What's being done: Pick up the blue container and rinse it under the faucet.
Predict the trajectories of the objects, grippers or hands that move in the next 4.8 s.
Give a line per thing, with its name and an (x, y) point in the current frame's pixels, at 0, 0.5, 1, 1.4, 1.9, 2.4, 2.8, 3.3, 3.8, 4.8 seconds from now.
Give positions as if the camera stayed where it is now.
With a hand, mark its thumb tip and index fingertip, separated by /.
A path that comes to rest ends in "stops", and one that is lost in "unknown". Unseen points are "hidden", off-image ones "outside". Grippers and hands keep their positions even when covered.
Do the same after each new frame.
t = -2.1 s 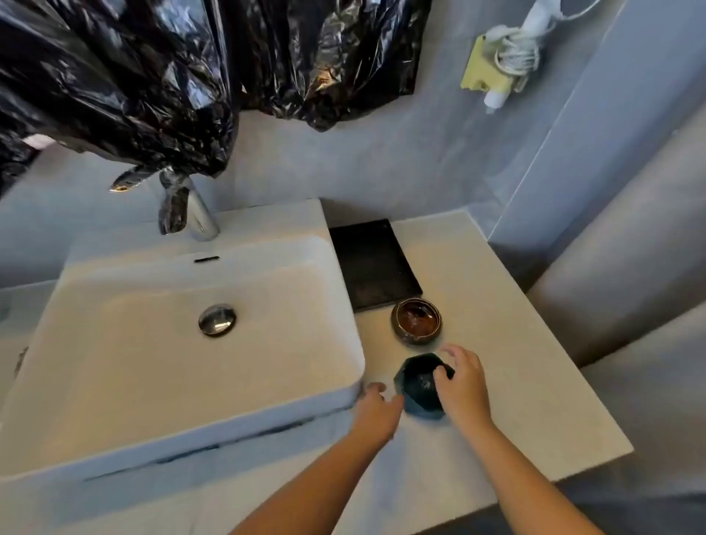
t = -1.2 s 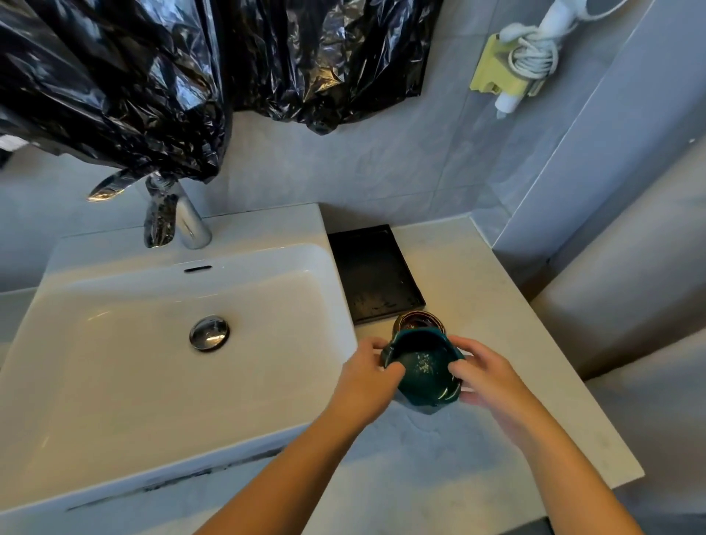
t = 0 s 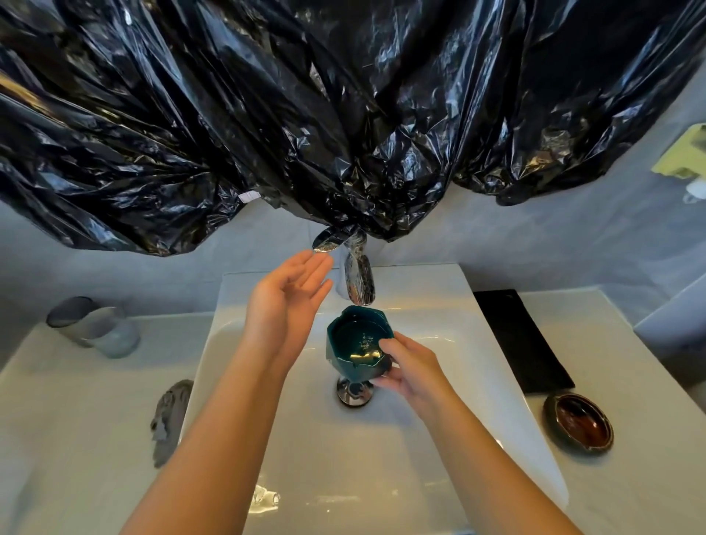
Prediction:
teal hexagonal ceramic container: (360, 343) (362, 343) (360, 348) (363, 361) (355, 344) (367, 357) (366, 357) (363, 359) (368, 357) (369, 352)
left hand: (305, 267)/(313, 255) (306, 261)/(315, 247) (313, 251)/(324, 235) (310, 252)/(321, 236) (306, 348)/(317, 338) (346, 338)/(360, 335) (361, 342)/(377, 345) (348, 327)/(372, 332) (354, 318)/(375, 331) (362, 319)/(365, 336)
right hand: (378, 346)/(372, 334) (380, 347)/(374, 335) (378, 352)/(374, 340) (381, 361)/(378, 350) (369, 352)/(370, 332) (362, 391)/(379, 344) (371, 322)/(345, 338) (360, 331)/(350, 327) (385, 319)/(365, 325) (389, 323)/(368, 335)

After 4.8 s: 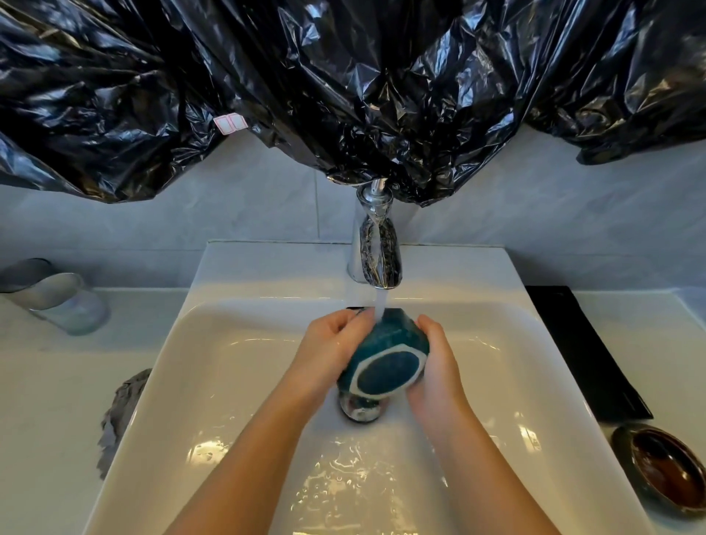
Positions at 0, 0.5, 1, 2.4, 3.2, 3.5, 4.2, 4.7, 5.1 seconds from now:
teal hexagonal ceramic container: (385, 355) (383, 351) (389, 343) (357, 352) (362, 357) (371, 350) (363, 365) (390, 362) (384, 357)
left hand: (379, 309)/(382, 333) (385, 387)/(384, 366) (380, 389)/(369, 380) (381, 356)/(381, 373) (377, 350)/(377, 382) (380, 326)/(382, 367) (317, 325)/(344, 332) (359, 320)/(386, 333) (399, 386)/(374, 375)
right hand: (415, 317)/(385, 331) (398, 320)/(379, 300) (413, 320)/(374, 312) (384, 323)/(346, 331) (379, 319)/(343, 332) (390, 317)/(354, 317) (378, 325)/(360, 339) (410, 330)/(396, 335) (412, 323)/(364, 331)

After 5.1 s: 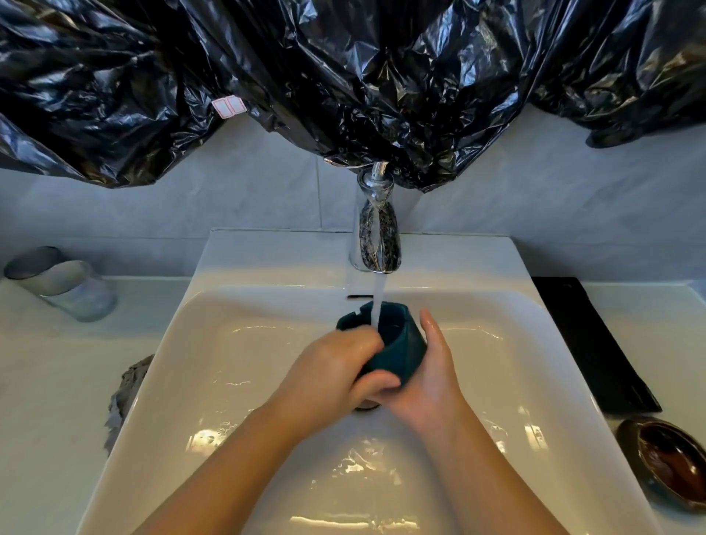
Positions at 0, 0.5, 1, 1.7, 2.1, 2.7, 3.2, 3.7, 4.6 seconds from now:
teal hexagonal ceramic container: (384, 344) (389, 345) (383, 326) (378, 325) (377, 340) (384, 335) (370, 344) (377, 326) (378, 337)
left hand: (398, 373)/(373, 362) (382, 387)/(383, 380) (377, 366)/(361, 367) (380, 365)/(362, 367) (394, 381)/(381, 373) (395, 370)/(398, 365) (376, 397)/(371, 343) (370, 359)/(359, 358) (403, 378)/(379, 370)
right hand: (413, 310)/(364, 318) (409, 311)/(383, 302) (416, 307)/(374, 301) (411, 307)/(360, 302) (412, 313)/(365, 311) (418, 314)/(376, 309) (398, 315)/(353, 315) (411, 312)/(362, 306) (419, 314)/(370, 311)

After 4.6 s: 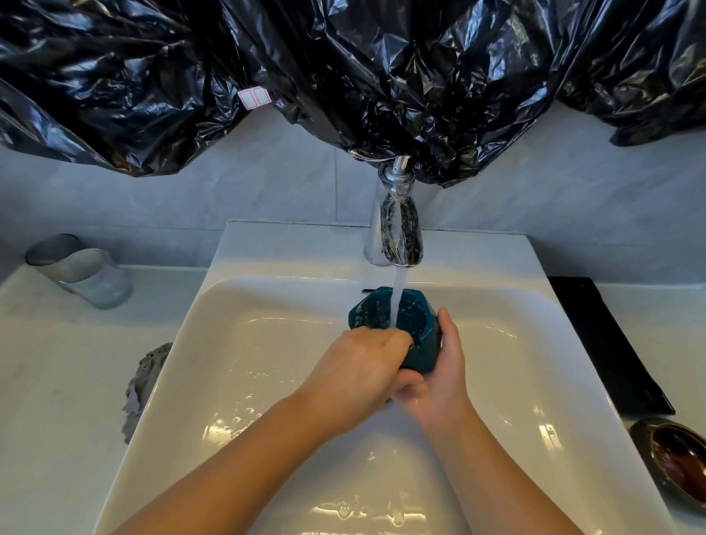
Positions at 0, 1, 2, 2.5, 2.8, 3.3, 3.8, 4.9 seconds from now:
teal hexagonal ceramic container: (395, 331) (396, 336) (389, 353) (386, 349) (391, 346) (399, 345) (396, 340) (395, 331)
left hand: (420, 372)/(395, 364) (353, 320)/(370, 298) (371, 321)/(367, 329) (348, 313)/(376, 323) (360, 316)/(380, 328) (367, 326)/(363, 346) (360, 328)/(367, 341) (372, 351)/(374, 314)
right hand: (435, 309)/(387, 305) (411, 323)/(406, 288) (401, 349)/(388, 351) (405, 345)/(395, 323) (414, 334)/(401, 314) (414, 326)/(410, 299) (412, 331)/(404, 299) (419, 327)/(406, 286)

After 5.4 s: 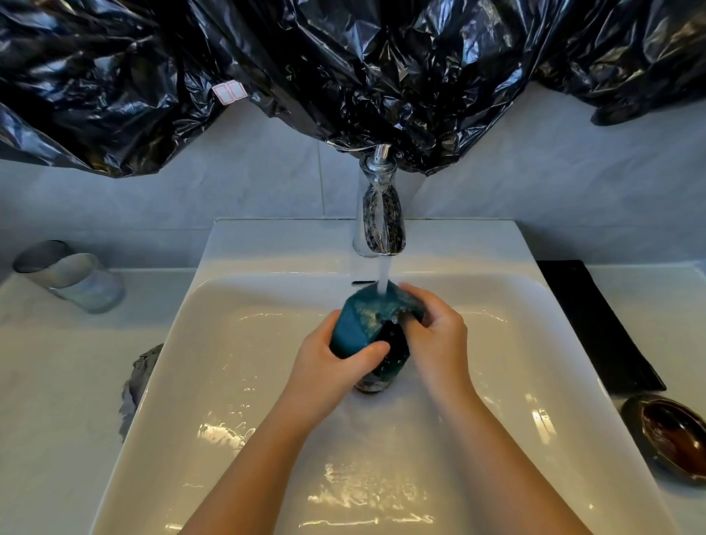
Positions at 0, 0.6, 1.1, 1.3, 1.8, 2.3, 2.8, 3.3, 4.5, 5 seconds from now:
teal hexagonal ceramic container: (376, 327) (382, 331) (377, 332) (384, 333) (391, 338) (384, 323) (387, 331) (392, 312) (378, 317) (372, 319)
left hand: (387, 348)/(376, 314) (398, 347)/(376, 293) (377, 300)/(381, 292) (374, 287)/(386, 297) (375, 276)/(393, 301) (362, 285)/(390, 296) (354, 285)/(387, 298) (395, 302)/(375, 293) (358, 287)/(385, 313) (360, 282)/(388, 293)
right hand: (400, 311)/(395, 283) (401, 298)/(371, 297) (402, 296)/(373, 318) (410, 292)/(400, 335) (411, 289)/(392, 304) (405, 277)/(390, 267) (407, 282)/(371, 300) (408, 297)/(390, 294) (395, 285)/(371, 285) (387, 289)/(385, 321)

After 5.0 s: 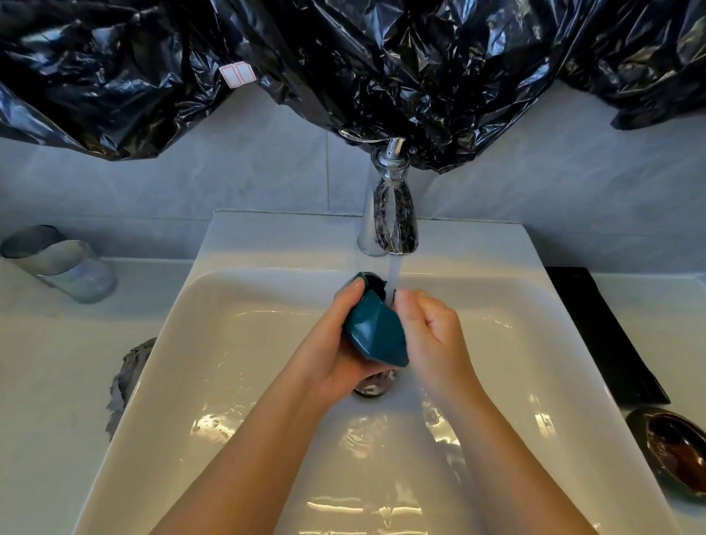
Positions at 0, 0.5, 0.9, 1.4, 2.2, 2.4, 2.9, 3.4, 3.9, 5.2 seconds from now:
teal hexagonal ceramic container: (377, 321) (398, 313) (376, 335) (395, 335) (390, 329) (392, 337) (379, 325) (392, 334) (379, 337) (395, 329)
chrome faucet lever: (368, 139) (368, 139) (371, 137) (377, 122) stops
left hand: (366, 282)/(394, 294) (353, 286)/(363, 282) (334, 192)/(351, 144) (353, 308)/(370, 311) (374, 378)/(371, 331) (389, 385)/(407, 359) (400, 368)/(392, 366) (374, 376)/(387, 366) (398, 409)/(389, 380) (364, 333)/(368, 327)
right hand: (395, 291)/(391, 324) (427, 298)/(410, 280) (404, 309)/(385, 291) (416, 310)/(396, 296) (408, 323)/(393, 293) (409, 326)/(391, 297) (401, 311)/(398, 294) (407, 310)/(398, 305) (396, 334)/(387, 319) (409, 323)/(413, 295)

